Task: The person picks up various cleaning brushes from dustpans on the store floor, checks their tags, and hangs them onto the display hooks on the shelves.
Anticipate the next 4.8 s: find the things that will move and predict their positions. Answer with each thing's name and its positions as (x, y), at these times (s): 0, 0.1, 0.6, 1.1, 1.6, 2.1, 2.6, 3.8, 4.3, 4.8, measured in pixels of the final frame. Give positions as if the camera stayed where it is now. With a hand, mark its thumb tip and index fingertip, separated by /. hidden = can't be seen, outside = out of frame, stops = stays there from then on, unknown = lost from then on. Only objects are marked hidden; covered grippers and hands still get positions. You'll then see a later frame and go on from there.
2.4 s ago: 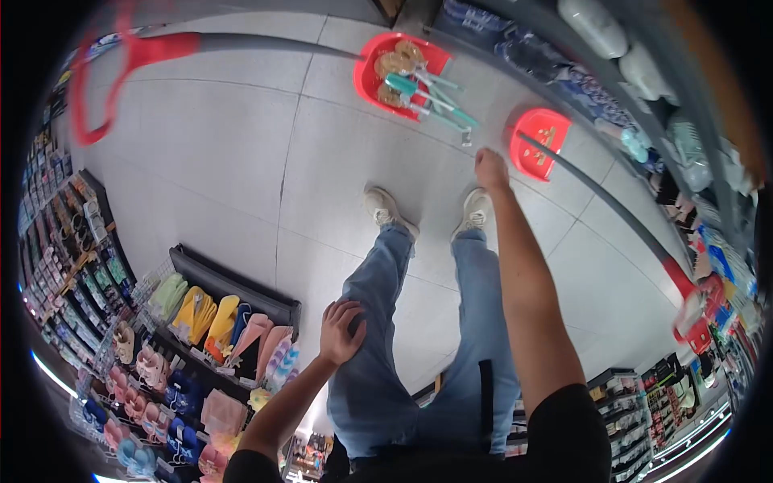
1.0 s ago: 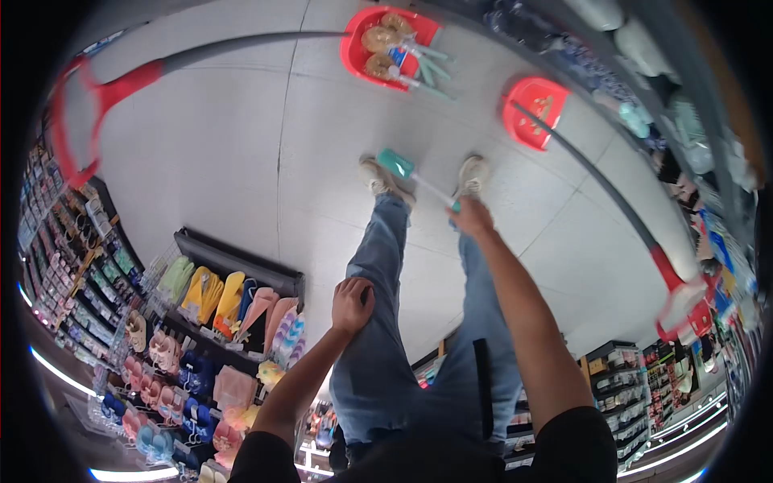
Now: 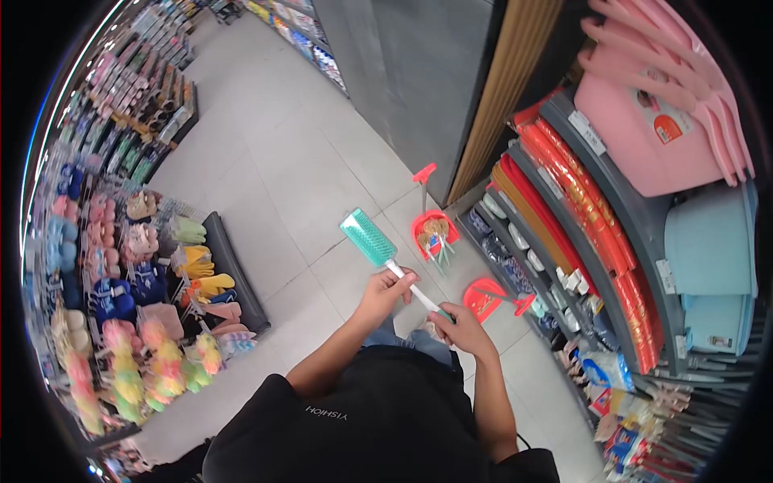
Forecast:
teal and white long-handled brush: (400, 273) (388, 281) (385, 320) (371, 306) (375, 282) (415, 291) (441, 323) outside outside outside
left hand: (411, 275)/(417, 278) (404, 281)/(413, 285) (400, 308)/(412, 304) (388, 299)/(406, 292) (360, 252)/(378, 261) (395, 262)/(411, 269) (430, 311)/(444, 314) outside (553, 474)/(555, 469) outside
right hand: (433, 314)/(436, 326) (443, 321)/(442, 334) (479, 352)/(485, 335) (481, 350)/(489, 330) (449, 341)/(465, 318) (461, 345)/(487, 325) (459, 370)/(465, 353) outside outside outside

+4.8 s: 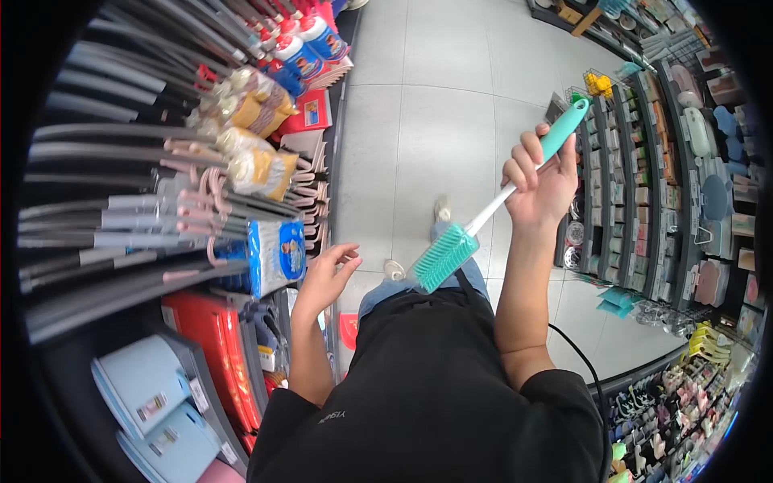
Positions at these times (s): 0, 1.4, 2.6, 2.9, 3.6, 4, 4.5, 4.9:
teal and white long-handled brush: (504, 196) outside outside outside outside stops
left hand: (358, 262)/(356, 248) (340, 78)/(338, 83) outside outside outside outside stops
right hand: (575, 137)/(549, 132) outside outside outside outside outside unknown

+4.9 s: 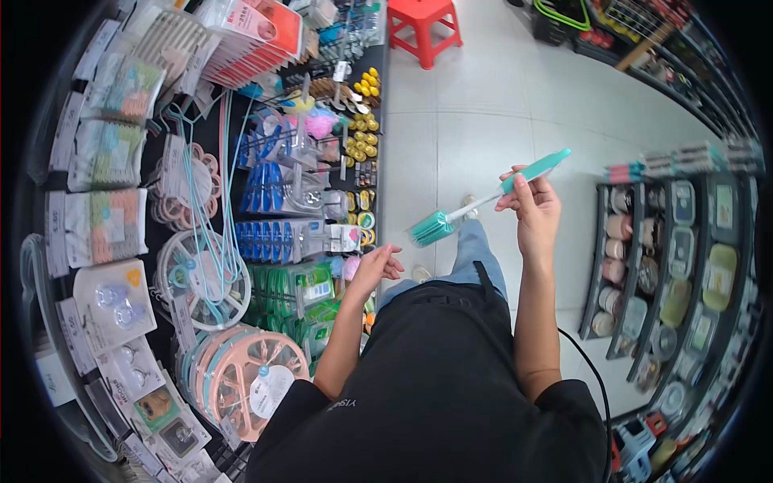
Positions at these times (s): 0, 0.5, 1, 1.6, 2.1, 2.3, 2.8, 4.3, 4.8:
teal and white long-handled brush: (487, 199) (427, 47) (363, 80) (369, 95) (387, 110) (383, 116) (363, 112) hidden hidden
left hand: (388, 246)/(400, 251) (396, 285)/(396, 292) (381, 238)/(387, 241) (526, 196)/(530, 200) (580, 168)/(585, 169) unknown
right hand: (520, 177)/(515, 169) (427, 29)/(427, 28) (354, 72)/(358, 71) (356, 93)/(360, 93) (370, 112)/(373, 107) (364, 118)/(369, 114) (345, 107)/(349, 105) (368, 116)/(363, 114) (427, 134)/(425, 136)

